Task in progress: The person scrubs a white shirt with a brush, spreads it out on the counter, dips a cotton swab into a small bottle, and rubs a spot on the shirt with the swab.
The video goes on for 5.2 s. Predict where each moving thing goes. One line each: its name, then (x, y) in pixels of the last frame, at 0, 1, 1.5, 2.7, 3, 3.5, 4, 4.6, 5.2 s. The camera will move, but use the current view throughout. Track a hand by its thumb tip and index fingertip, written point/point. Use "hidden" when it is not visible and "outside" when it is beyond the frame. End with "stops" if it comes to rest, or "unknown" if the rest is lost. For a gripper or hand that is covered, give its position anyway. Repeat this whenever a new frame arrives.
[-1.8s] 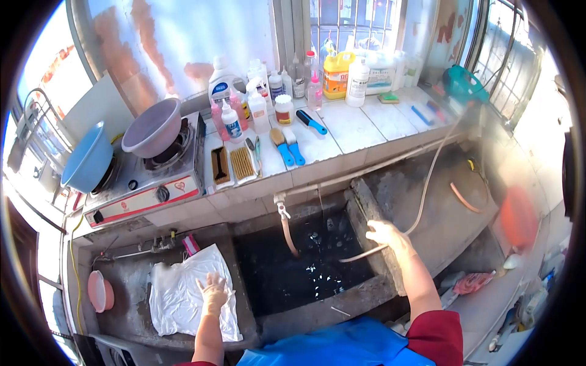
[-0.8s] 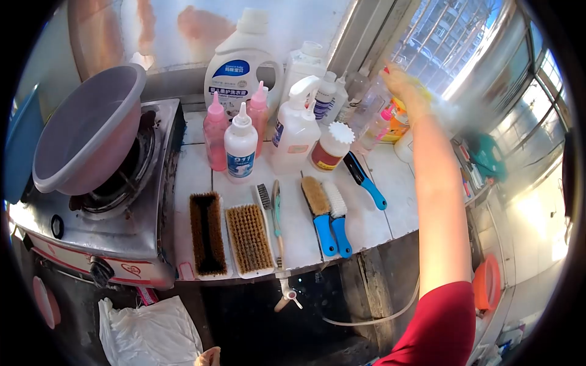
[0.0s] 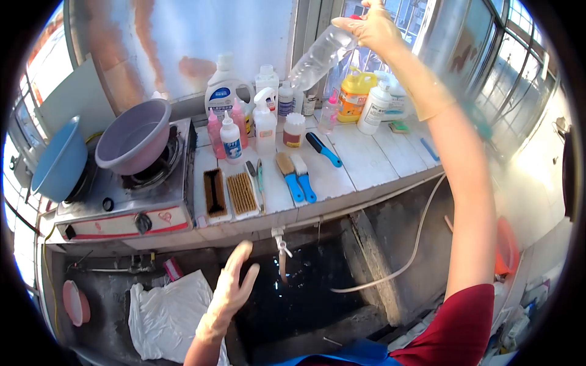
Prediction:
clear plastic bottle: (322, 55) outside outside (264, 365) outside (280, 365) (291, 363) stops
red bottle cap: (355, 18) hidden hidden (346, 338) stops
cotton swab: (332, 341) (332, 341) (332, 341) (332, 341) (326, 339) (328, 353) outside outside outside
left hand: (256, 271)/(245, 251) outside outside outside/(270, 360) outside/(278, 362) outside/(275, 363) outside/(280, 361) outside/(286, 360) outside/(289, 360)
right hand: (334, 23)/(365, 5) outside unknown

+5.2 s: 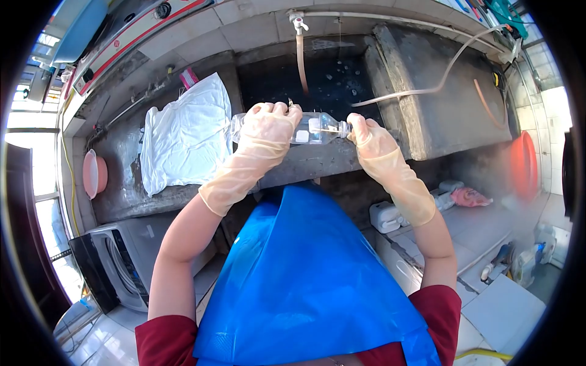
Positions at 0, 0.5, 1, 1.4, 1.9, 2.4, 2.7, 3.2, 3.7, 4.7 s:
clear plastic bottle: (298, 129) (327, 140) (344, 157) (338, 154) stops
cotton swab: (330, 130) (361, 138) (366, 145) (367, 144) (391, 105) (229, 114) (201, 121) (206, 123) (204, 124) (201, 122)
left hand: (283, 129)/(292, 113) (314, 149)/(318, 127) (350, 167)/(346, 146) (341, 166)/(341, 139) (309, 157)/(306, 129) (195, 145)/(195, 135) (192, 124)/(188, 110) (200, 129)/(189, 111) unknown
right hand: (355, 134)/(350, 122) (375, 149)/(370, 141) (375, 152)/(379, 156) (377, 152)/(375, 157) (399, 122)/(395, 121) (236, 123)/(235, 126) (207, 128)/(207, 126) (214, 133)/(209, 124) (212, 133)/(208, 124) (208, 134)/(204, 123)

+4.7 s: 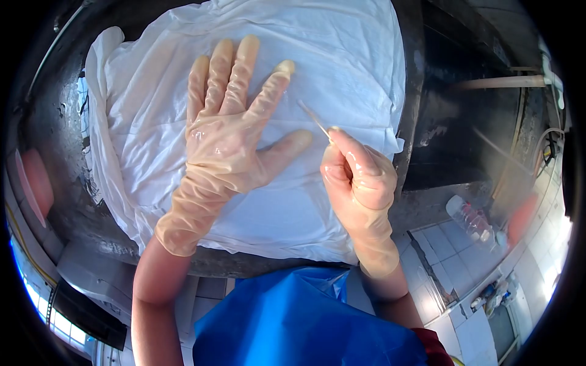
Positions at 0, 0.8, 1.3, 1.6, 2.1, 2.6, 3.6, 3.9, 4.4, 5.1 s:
cotton swab: (315, 120) (315, 120) (315, 121) (341, 124) (311, 116) stops
left hand: (289, 135)/(286, 67) (287, 136)/(273, 58) (292, 135)/(273, 61) (286, 151)/(292, 102) (323, 178)/(319, 134) (323, 176)/(320, 137) (320, 168)/(320, 146) stops
right hand: (325, 158)/(336, 134) (325, 161)/(332, 135) (325, 161)/(332, 136) (357, 160)/(360, 139) (341, 149)/(325, 123) (334, 148)/(327, 126) (341, 153)/(325, 124) (340, 151)/(325, 123) stops

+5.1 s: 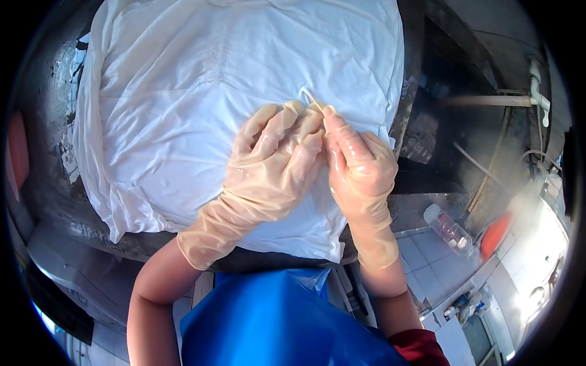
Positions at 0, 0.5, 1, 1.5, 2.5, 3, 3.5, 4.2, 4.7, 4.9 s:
cotton swab: (313, 101) (313, 100) (322, 107) (318, 109) stops

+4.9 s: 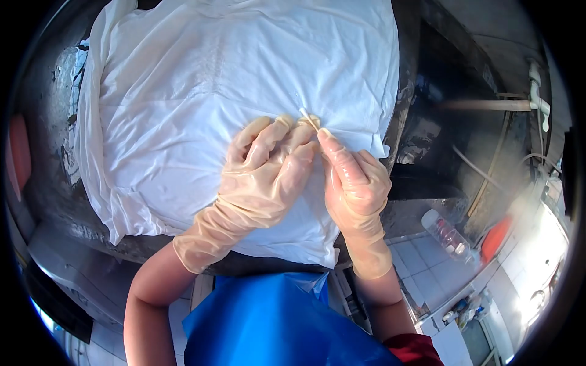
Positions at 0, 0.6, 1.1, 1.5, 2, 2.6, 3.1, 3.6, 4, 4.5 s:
cotton swab: (310, 120) (303, 111) (336, 125) (309, 115) (306, 113) (311, 109) (308, 113) (312, 115) (316, 108) (321, 100)
right hand: (328, 151)/(321, 128) (324, 148)/(317, 122) (346, 157)/(345, 135) (323, 135)/(330, 121) (323, 126)/(328, 117) (322, 126)/(327, 120) (319, 129)/(329, 122) (318, 132)/(327, 125) (322, 130)/(329, 124) (328, 124)/(335, 118)

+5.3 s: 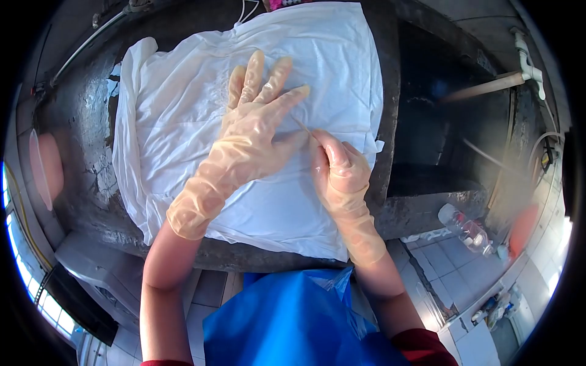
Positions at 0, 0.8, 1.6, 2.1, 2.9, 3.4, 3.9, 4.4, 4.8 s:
cotton swab: (301, 125) (311, 129) (310, 133) (308, 131) (304, 126) (337, 124) (307, 123) (302, 124) (306, 130)
left hand: (288, 131)/(303, 92) (302, 128)/(315, 108) unknown
right hand: (317, 146)/(317, 136) (319, 149)/(323, 137) (321, 143)/(321, 136) (320, 142)/(320, 133) (318, 144)/(318, 133) (346, 149)/(349, 138) (319, 147)/(320, 136) (313, 147)/(311, 137) (316, 153)/(313, 141)

